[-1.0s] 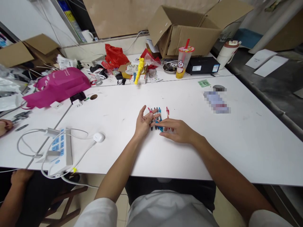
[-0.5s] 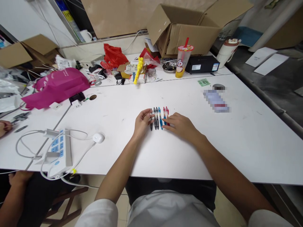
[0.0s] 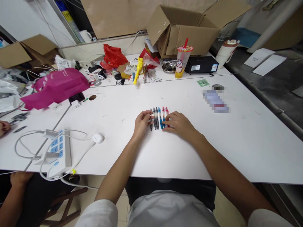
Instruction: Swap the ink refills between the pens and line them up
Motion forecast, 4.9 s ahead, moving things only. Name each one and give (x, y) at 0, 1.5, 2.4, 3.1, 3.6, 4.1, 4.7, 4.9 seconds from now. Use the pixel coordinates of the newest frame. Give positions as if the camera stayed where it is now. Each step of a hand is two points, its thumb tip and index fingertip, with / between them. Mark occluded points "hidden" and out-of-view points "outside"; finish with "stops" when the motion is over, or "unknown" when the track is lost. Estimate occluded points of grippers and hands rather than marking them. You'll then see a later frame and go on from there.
blue pen with blue top: (160, 118) (160, 118) (159, 118) (162, 105) (153, 115) (156, 115) stops
right hand: (163, 129)/(162, 124) (165, 128)/(162, 120) (162, 130)/(158, 122) (168, 115)/(166, 112) (164, 118)/(162, 126) (165, 117)/(166, 111) (165, 119)/(164, 112) (165, 119)/(164, 113)

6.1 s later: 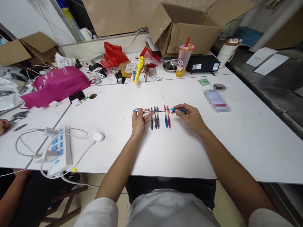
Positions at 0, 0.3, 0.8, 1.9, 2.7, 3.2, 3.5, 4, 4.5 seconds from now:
blue pen with blue top: (155, 112) (157, 113) (157, 111) (159, 113) (157, 115) (157, 115) (157, 116) (156, 116) (156, 120)
left hand: (141, 106)/(142, 110) (146, 106)/(145, 111) (141, 105)/(142, 109) (147, 107)/(146, 111) (155, 110)/(153, 112) (153, 109)/(151, 112) (153, 109)/(151, 112) (154, 109)/(152, 112) (153, 110)/(149, 107)
right hand: (175, 111)/(173, 109) (169, 115)/(167, 113) (171, 112)/(171, 115) (169, 115)/(168, 115) (164, 119)/(164, 119) (164, 118)/(164, 119) (164, 118)/(165, 122) (163, 119)/(164, 126) (169, 114)/(164, 116)

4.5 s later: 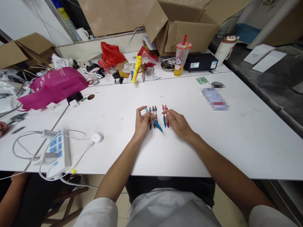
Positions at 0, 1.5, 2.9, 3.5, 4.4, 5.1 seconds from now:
blue pen with blue top: (154, 120) (161, 116) stops
left hand: (151, 110)/(147, 107) (149, 111)/(150, 111) (153, 119)/(157, 115) (154, 122)/(158, 117) (147, 108)/(146, 110) (148, 108)/(148, 111)
right hand: (167, 114)/(161, 116) (160, 127)/(158, 121) (157, 126)/(153, 123) (156, 124)/(153, 121) (161, 118)/(158, 125) (161, 118)/(160, 113)

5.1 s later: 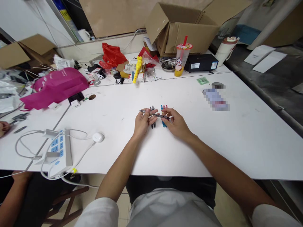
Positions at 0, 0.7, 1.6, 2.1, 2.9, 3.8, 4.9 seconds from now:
left hand: (149, 107)/(149, 111) (150, 108)/(150, 111) (138, 104)/(139, 110) (144, 105)/(144, 110) (147, 106)/(146, 111) stops
right hand: (162, 118)/(161, 113) (162, 118)/(160, 115) (169, 115)/(164, 114) (165, 115)/(164, 117) stops

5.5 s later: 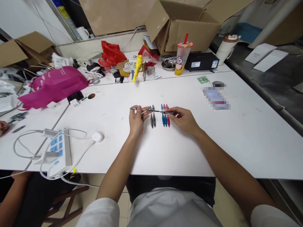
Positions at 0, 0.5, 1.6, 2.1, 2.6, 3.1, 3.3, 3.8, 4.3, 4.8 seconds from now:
black retractable pen: (153, 111) (153, 110) (154, 114) (155, 114) (154, 115) (155, 115) (155, 115) (154, 115) (154, 120) (154, 118)
left hand: (140, 103)/(139, 108) (137, 103)/(136, 108) (151, 108)/(149, 112) (150, 108)/(148, 112) (150, 107)/(148, 112) (151, 107)/(149, 112) (151, 108)/(149, 112) (152, 108)/(149, 111) (150, 108)/(146, 107) (151, 109)/(146, 105)
right hand: (167, 114)/(165, 112) (168, 114)/(167, 111) (163, 116)/(163, 121) (163, 117)/(164, 120) (162, 119)/(163, 123) (161, 119)/(162, 122) (161, 120)/(161, 124) (159, 122)/(163, 129) (164, 117)/(160, 117) (157, 132)/(151, 125)

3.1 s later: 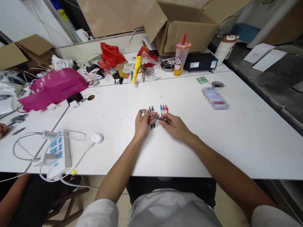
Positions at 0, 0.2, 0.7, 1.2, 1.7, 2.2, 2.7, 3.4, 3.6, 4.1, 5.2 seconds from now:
left hand: (150, 108)/(149, 113) (150, 109)/(149, 113) (151, 109)/(149, 112) (149, 109)/(145, 108) (150, 110)/(146, 106) (149, 117)/(146, 111) (151, 113)/(150, 113) (149, 116)/(151, 114) (148, 113)/(149, 112) (148, 109)/(149, 110) (149, 108)/(149, 111)
right hand: (160, 121)/(161, 123) (160, 121)/(160, 125) (159, 123)/(162, 130) (163, 118)/(160, 118) (156, 134)/(150, 126) (159, 125)/(155, 120) (159, 127)/(155, 123) (156, 123)/(152, 119) (160, 120)/(155, 116) (160, 118)/(158, 126) (162, 117)/(162, 112)

